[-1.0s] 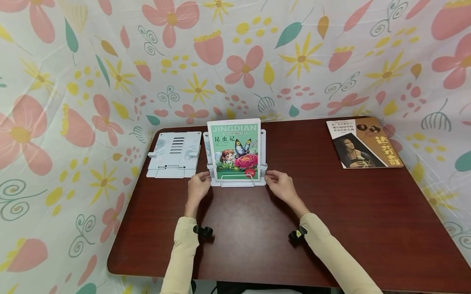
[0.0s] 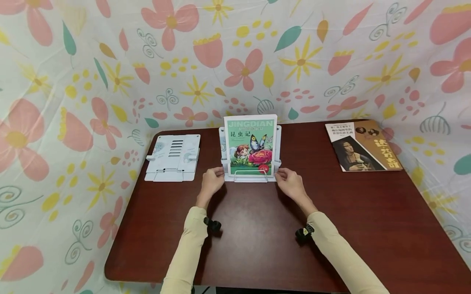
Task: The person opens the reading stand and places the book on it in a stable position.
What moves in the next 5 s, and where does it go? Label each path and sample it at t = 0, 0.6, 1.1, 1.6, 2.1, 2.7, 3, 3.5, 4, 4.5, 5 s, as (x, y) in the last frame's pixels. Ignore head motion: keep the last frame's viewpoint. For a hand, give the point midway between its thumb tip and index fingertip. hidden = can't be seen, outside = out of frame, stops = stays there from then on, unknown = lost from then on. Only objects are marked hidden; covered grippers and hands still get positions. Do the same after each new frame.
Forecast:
green book with butterfly cover: (250, 146) (276, 136) (290, 130) (294, 128) stops
white folding reading stand: (250, 178) (273, 167) (285, 161) (289, 160) stops
white folding reading stand: (174, 157) (174, 157) (174, 157) (174, 157) (174, 157) (174, 157) (174, 157) (175, 157) (184, 158) (199, 161) (216, 162)
left hand: (232, 171) (253, 163) (267, 158) (268, 154) (258, 162) (165, 168) (154, 170) (159, 167) (168, 172) (182, 175) (200, 176)
right hand: (284, 172) (306, 161) (321, 156) (325, 156) (322, 165) (241, 172) (211, 176) (200, 175) (211, 177) (229, 179) (250, 179)

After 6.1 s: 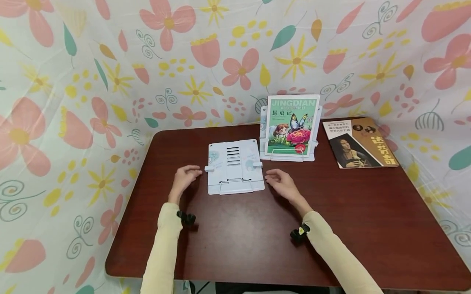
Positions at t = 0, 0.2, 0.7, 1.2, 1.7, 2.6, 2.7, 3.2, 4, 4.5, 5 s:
left hand: (208, 169) (211, 158) (217, 156) (218, 156) (217, 156) (217, 155) (217, 155) (217, 155) (208, 143) (205, 148) (202, 160)
right hand: (272, 177) (263, 181) (261, 185) (260, 185) (258, 185) (261, 178) (267, 168) (265, 159) (268, 147) (269, 142) (272, 154)

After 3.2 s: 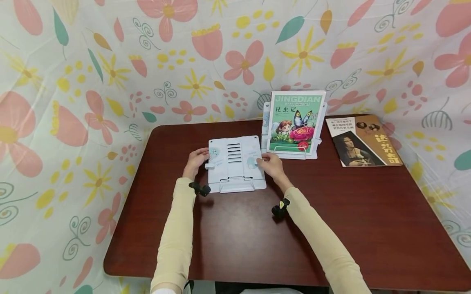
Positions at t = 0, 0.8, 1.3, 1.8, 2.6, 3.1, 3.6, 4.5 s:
white folding reading stand: (235, 163) (234, 160) (234, 163) (234, 171) (231, 174) (227, 177) (230, 177) (231, 174)
left hand: (217, 152) (209, 140) (206, 145) (203, 159) (199, 164) (194, 158) (203, 149) (224, 148)
right hand: (267, 157) (270, 144) (273, 140) (276, 152) (272, 166) (260, 179) (248, 184) (230, 187)

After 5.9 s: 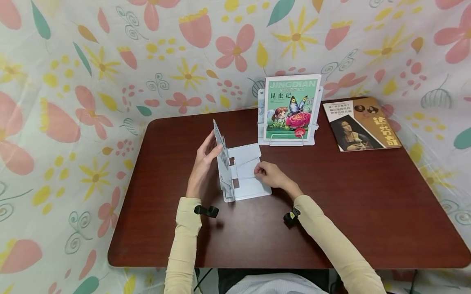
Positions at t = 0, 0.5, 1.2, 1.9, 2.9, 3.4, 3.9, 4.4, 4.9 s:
white folding reading stand: (233, 167) (240, 169) (245, 170) (241, 164) (231, 164) (226, 162) (223, 154) (222, 151) (224, 148)
left hand: (225, 138) (244, 135) (257, 135) (239, 132) (224, 135) (213, 138) (204, 140) (201, 145) (202, 151)
right hand: (264, 175) (265, 176) (266, 176) (253, 188) (253, 181) (254, 177) (257, 160) (258, 148) (261, 141)

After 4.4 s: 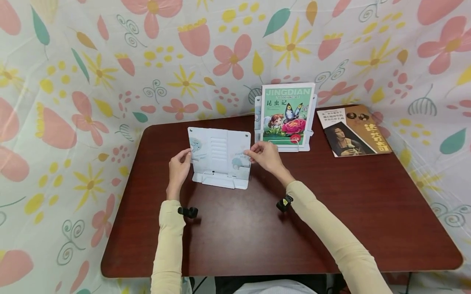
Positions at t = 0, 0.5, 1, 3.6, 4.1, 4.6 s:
brown and white Da Vinci book: (353, 131) (353, 131) (353, 131) (348, 144) (346, 156) (350, 150)
left hand: (199, 151) (200, 156) (205, 179) (324, 154) (323, 158) (318, 159)
right hand: (255, 153) (258, 147) (258, 174) unknown

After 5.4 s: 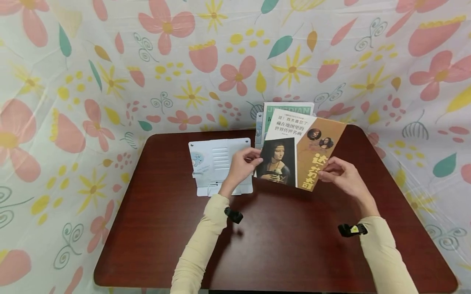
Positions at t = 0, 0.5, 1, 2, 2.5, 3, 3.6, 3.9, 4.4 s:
white folding reading stand: (219, 166) (219, 166) (219, 166) (219, 166) (219, 166) (219, 166) (222, 185) (223, 177) hidden
brown and white Da Vinci book: (299, 149) (262, 137) (233, 136) (221, 147) (221, 157) (221, 160) (221, 159) (221, 151) hidden
left hand: (270, 156) (236, 146) (213, 147) (203, 158) (203, 165) (197, 173) (204, 181) (205, 173) unknown
right hand: (328, 172) (295, 154) (270, 148) (256, 156) (255, 164) (260, 170) (254, 183) (254, 175) unknown

